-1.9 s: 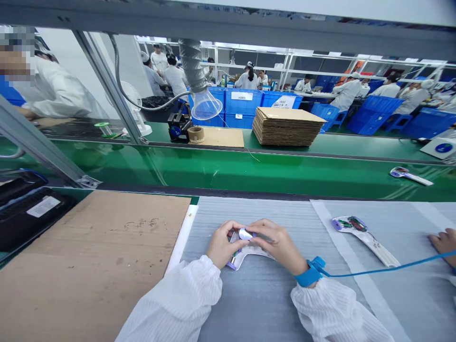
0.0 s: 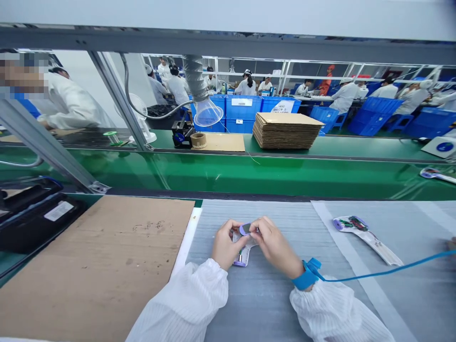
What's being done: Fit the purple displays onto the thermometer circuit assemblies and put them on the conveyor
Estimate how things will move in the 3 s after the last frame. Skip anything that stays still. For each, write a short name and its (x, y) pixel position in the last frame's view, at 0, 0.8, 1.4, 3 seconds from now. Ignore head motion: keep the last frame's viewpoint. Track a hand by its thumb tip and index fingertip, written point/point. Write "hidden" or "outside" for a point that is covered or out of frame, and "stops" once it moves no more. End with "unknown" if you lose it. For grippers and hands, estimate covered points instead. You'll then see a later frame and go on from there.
white thermometer circuit assembly: (244, 253) (238, 230) (243, 228) (247, 242)
left hand: (248, 236)/(245, 229) (247, 231)/(239, 219) (255, 242)/(248, 217) (254, 238)/(252, 243)
right hand: (254, 233)/(252, 235) (244, 234)/(252, 219) (247, 242)/(251, 223) (253, 245)/(251, 234)

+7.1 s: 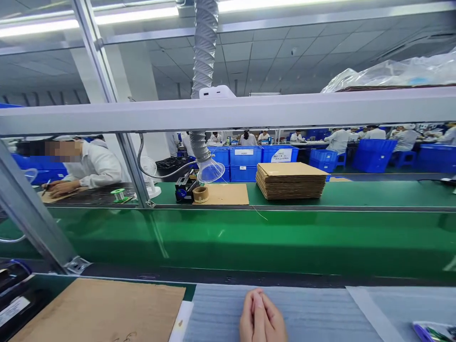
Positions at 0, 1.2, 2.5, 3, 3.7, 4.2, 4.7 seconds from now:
left hand: (259, 291)/(259, 295) (265, 288)/(260, 291) (257, 294)/(264, 295) (262, 294)/(261, 296) (261, 292)/(267, 301) (259, 294)/(266, 296) (259, 293)/(267, 297)
right hand: (254, 296)/(248, 294) (260, 297)/(256, 286) stops

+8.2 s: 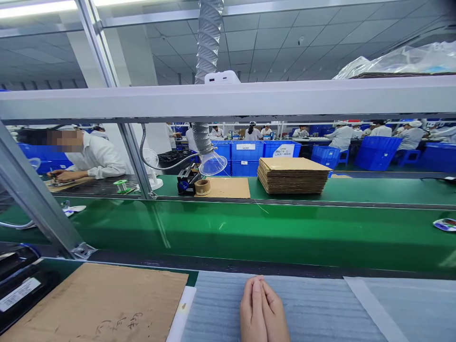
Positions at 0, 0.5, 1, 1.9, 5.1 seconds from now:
left hand: (259, 281)/(261, 282) (262, 280)/(261, 281) (260, 281)/(259, 281) (263, 280)/(261, 281) (154, 221)/(151, 220)

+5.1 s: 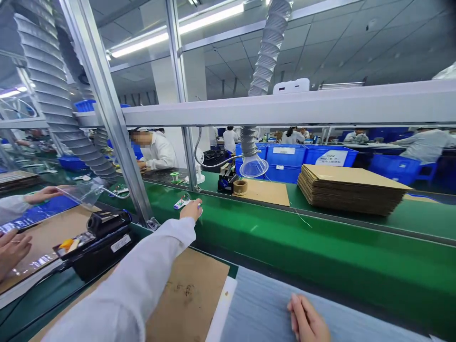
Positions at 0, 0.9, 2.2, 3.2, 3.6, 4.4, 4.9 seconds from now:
white thermometer circuit assembly: (198, 213) outside outside outside outside (304, 340) outside
purple display: hidden (320, 338) outside outside outside outside outside
left hand: (205, 208)/(202, 206) (296, 333)/(311, 320) outside outside outside outside/(318, 326) outside/(323, 337)
right hand: (293, 296)/(288, 312) (315, 322)/(320, 340) outside outside outside outside outside

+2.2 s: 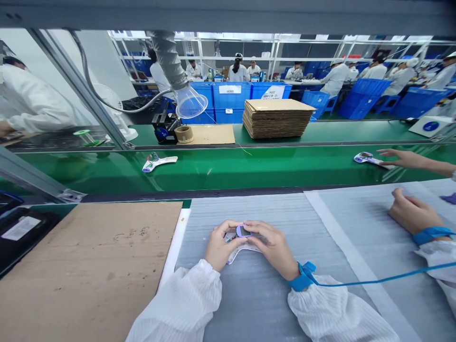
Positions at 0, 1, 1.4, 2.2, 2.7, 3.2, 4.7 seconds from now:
white thermometer circuit assembly: (241, 248) (243, 247) (238, 245) (235, 226) (238, 225) (236, 230) (77, 167)
purple display: (243, 231) (246, 235) (241, 228) (244, 227) (241, 232) (238, 235) (80, 170)
white thermometer circuit assembly: (157, 162) (157, 162) (157, 162) (157, 162) (157, 162) (157, 162) (237, 156)
left hand: (248, 238)/(244, 227) (248, 243)/(245, 231) (245, 237)/(241, 227) (248, 239)/(240, 214) (252, 244)/(241, 218) (244, 241)/(240, 222) (236, 154)/(231, 153)
right hand: (248, 237)/(243, 229) (250, 228)/(248, 232) (249, 234)/(246, 237) (242, 240)/(250, 228) (239, 245)/(244, 231) (236, 250)/(240, 225) (341, 209)/(338, 203)

